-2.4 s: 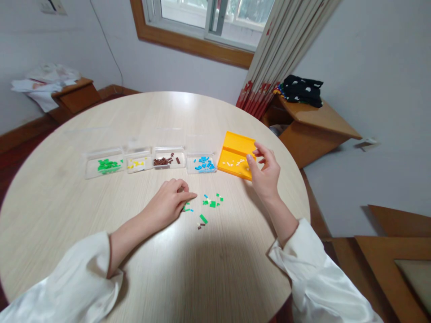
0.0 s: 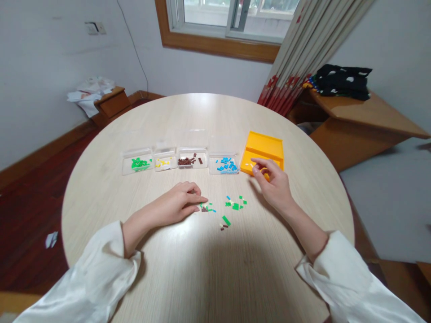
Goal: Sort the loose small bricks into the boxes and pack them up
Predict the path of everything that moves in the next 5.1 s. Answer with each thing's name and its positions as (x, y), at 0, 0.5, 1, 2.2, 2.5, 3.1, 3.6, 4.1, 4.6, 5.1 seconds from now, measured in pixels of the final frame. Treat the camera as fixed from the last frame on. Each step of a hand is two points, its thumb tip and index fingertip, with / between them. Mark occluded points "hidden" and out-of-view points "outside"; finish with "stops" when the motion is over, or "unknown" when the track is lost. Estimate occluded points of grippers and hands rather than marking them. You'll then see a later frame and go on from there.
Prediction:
small blue brick: (228, 197) (228, 197) (229, 198) (233, 191) (230, 184) hidden hidden hidden hidden hidden
left hand: (200, 207)/(209, 204) (197, 198)/(199, 204) (193, 194)/(196, 201) (191, 189)/(195, 195) (191, 186)/(194, 192) (189, 181)/(191, 187) (143, 153)/(146, 149) (136, 154)/(137, 151) (129, 151)/(132, 145) (183, 181)/(184, 184)
right hand: (253, 168)/(248, 162) (245, 176)/(240, 174) (228, 196)/(229, 198) (234, 190)/(232, 192) (233, 184)/(227, 185) (242, 171)/(246, 149) (222, 203)/(216, 204) (217, 205)/(212, 209) (213, 204)/(211, 205) (211, 205)/(211, 205)

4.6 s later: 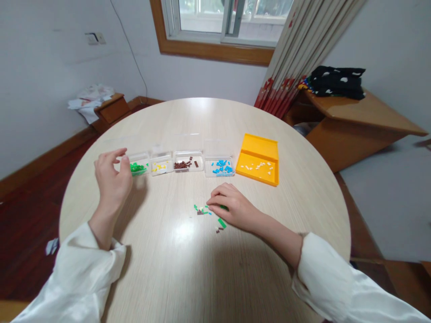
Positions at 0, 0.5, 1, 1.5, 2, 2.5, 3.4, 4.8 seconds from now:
left hand: (125, 156)/(128, 151) (179, 185)/(179, 187) (196, 208)/(200, 208) (193, 202)/(195, 209) (187, 195)/(188, 201) (182, 191)/(182, 195) (126, 159)/(124, 162) (207, 211)/(210, 208)
right hand: (208, 206)/(207, 207) (207, 207)/(207, 207) (205, 209)/(204, 208) (209, 205)/(209, 204) (226, 202)/(225, 205) (229, 202)/(228, 207) (237, 184)/(238, 188) (266, 161)/(266, 154)

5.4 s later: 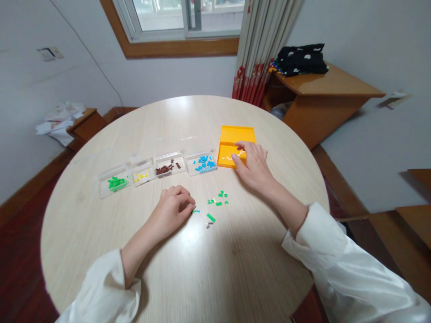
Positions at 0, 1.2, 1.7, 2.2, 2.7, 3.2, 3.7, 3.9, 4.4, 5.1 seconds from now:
small white brick: (213, 200) (213, 200) (214, 200) (213, 196) (239, 149) (237, 147) hidden hidden hidden hidden
thin green brick: (196, 211) (196, 211) (196, 211) (196, 211) (196, 211) (197, 210) (163, 182) (135, 172) (118, 174) hidden
left hand: (193, 204)/(195, 208) (108, 176)/(110, 175) (112, 177)/(115, 180) (114, 172)/(115, 186) (191, 207)/(194, 206) (196, 210)/(198, 214) (160, 181)/(161, 184) (134, 172)/(134, 174) (116, 175)/(115, 177) (118, 169)/(116, 180)
right hand: (234, 155)/(233, 147) (216, 200)/(215, 199) (216, 202)/(215, 202) (212, 195)/(219, 196) (240, 147)/(241, 153) (237, 148)/(236, 149) (196, 198)/(190, 202) (193, 207)/(187, 212) (191, 206)/(192, 209) (242, 145)/(240, 146)

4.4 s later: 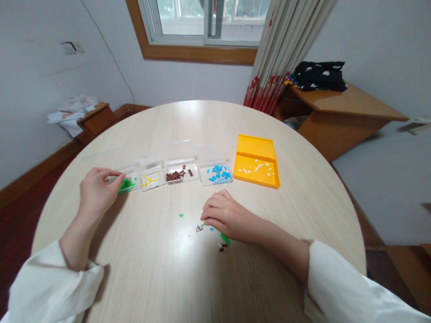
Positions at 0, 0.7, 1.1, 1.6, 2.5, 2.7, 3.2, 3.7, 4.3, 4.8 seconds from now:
tiny blue brick: (211, 229) (211, 229) (211, 229) (211, 229) (211, 229) (211, 229) (211, 229) (211, 229) (209, 202) (224, 167)
left hand: (123, 175)/(121, 177) (127, 171)/(123, 183) (177, 195)/(175, 201) (205, 234)/(203, 224) (164, 194)/(167, 194) (124, 178)/(125, 180) (121, 178)/(120, 184) (120, 177)/(118, 186) (116, 178)/(112, 187) (113, 179)/(110, 190)
right hand: (202, 221)/(202, 224) (263, 158)/(259, 159) (257, 164)/(253, 160) (252, 176)/(246, 171) (223, 224)/(219, 220) (223, 222)/(221, 221) (221, 221)/(223, 220) (214, 223)/(215, 222) (210, 201)/(210, 205) (225, 169)/(221, 169)

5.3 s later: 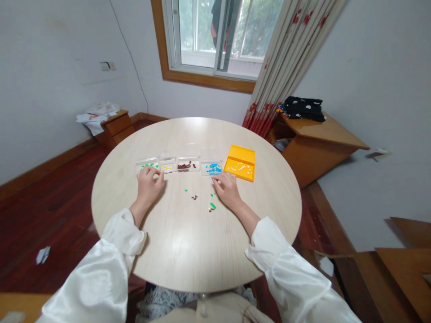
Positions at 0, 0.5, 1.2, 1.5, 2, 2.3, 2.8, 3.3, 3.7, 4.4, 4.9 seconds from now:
left hand: (162, 173)/(160, 178) (193, 201)/(195, 195) (193, 200)/(195, 196) (194, 200)/(196, 196) (196, 197)/(198, 197) (194, 196)/(196, 198) (186, 167)/(189, 169) (196, 191)/(198, 189) (199, 197)/(202, 201) (192, 181)/(194, 180) (205, 193)/(207, 196)
right hand: (213, 180)/(210, 181) (206, 193)/(203, 194) (213, 206)/(210, 208) (218, 204)/(215, 205) (222, 204)/(217, 207) (222, 204)/(217, 206) (219, 205)/(216, 208) (216, 203)/(212, 205) (211, 192)/(207, 191) (208, 195)/(204, 194) (218, 186)/(213, 184)

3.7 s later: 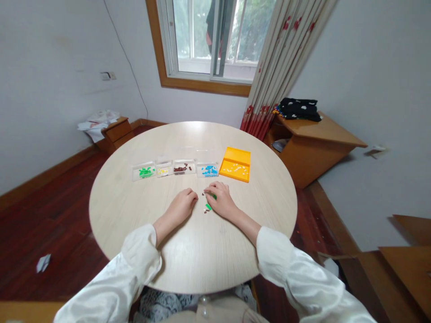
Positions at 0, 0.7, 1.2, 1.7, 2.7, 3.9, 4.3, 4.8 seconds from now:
small green corner brick: (182, 193) (182, 193) (182, 193) (182, 193) (157, 176) hidden hidden hidden
left hand: (194, 199)/(198, 203) (188, 183)/(190, 182) (201, 195)/(203, 198) (182, 160)/(183, 155) (157, 177)/(160, 178) (136, 171)/(137, 171) stops
right hand: (207, 194)/(203, 193) (203, 197)/(200, 196) (213, 187)/(208, 186) (216, 186)/(211, 185) (216, 187)/(211, 187) (205, 211)/(202, 213) (204, 211)/(203, 213) (204, 207)/(205, 209)

